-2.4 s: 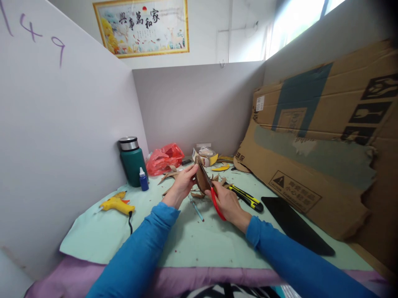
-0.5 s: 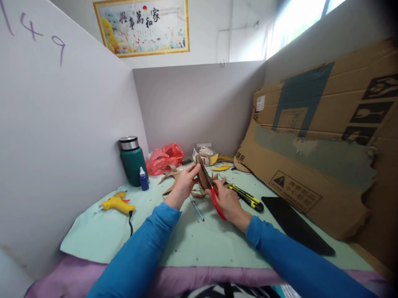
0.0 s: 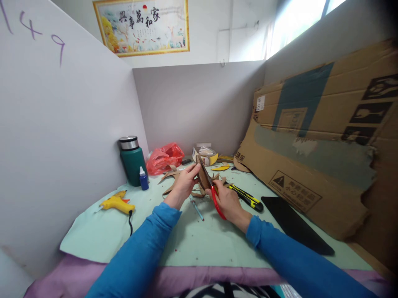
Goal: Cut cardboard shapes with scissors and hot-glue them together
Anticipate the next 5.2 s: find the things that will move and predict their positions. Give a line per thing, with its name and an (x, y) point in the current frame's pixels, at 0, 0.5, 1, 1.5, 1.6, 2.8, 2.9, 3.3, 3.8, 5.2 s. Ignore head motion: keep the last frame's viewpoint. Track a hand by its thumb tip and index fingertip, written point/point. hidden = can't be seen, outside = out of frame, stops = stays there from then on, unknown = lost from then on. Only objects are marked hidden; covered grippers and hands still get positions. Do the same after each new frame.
scissors with red and yellow handles: (212, 185) (212, 185) (211, 185) (213, 185) (213, 185) (213, 185) (213, 184) (214, 182) (220, 180) (213, 183)
right hand: (208, 188)/(212, 185) (208, 189)/(212, 185) (208, 189)/(212, 185) (208, 188)/(212, 185) (208, 188)/(212, 185) (208, 189)/(212, 185) (208, 188)/(212, 184) (209, 186)/(213, 183) (214, 183)/(217, 174) (209, 188)/(211, 181)

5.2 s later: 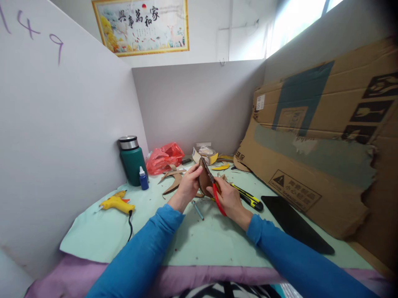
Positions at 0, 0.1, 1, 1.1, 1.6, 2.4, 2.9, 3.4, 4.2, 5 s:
scissors with red and yellow handles: (213, 183) (213, 183) (216, 178) (216, 178) (217, 178) (217, 178) (222, 177) (226, 175) (225, 174) (223, 177)
crescent-shaped cardboard piece: (204, 180) (204, 180) (200, 168) (200, 168) (199, 168) (198, 168) (198, 168) (198, 187) (199, 189) (198, 180)
left hand: (204, 168)/(205, 162) (204, 168)/(206, 162) (204, 170)/(203, 159) (205, 171)/(204, 159) (205, 171)/(205, 161) (203, 171)/(205, 160) (204, 169)/(204, 159) (190, 158)/(194, 159) (186, 162)/(187, 166) (189, 160)/(196, 164)
right hand: (209, 187)/(211, 181) (208, 187)/(211, 181) (210, 185)/(213, 175) (211, 185)/(214, 176) (212, 184)/(214, 176) (213, 183)/(215, 177) (217, 179)/(219, 175) (221, 176)/(224, 171) (217, 178)/(220, 177) (217, 180)/(217, 179)

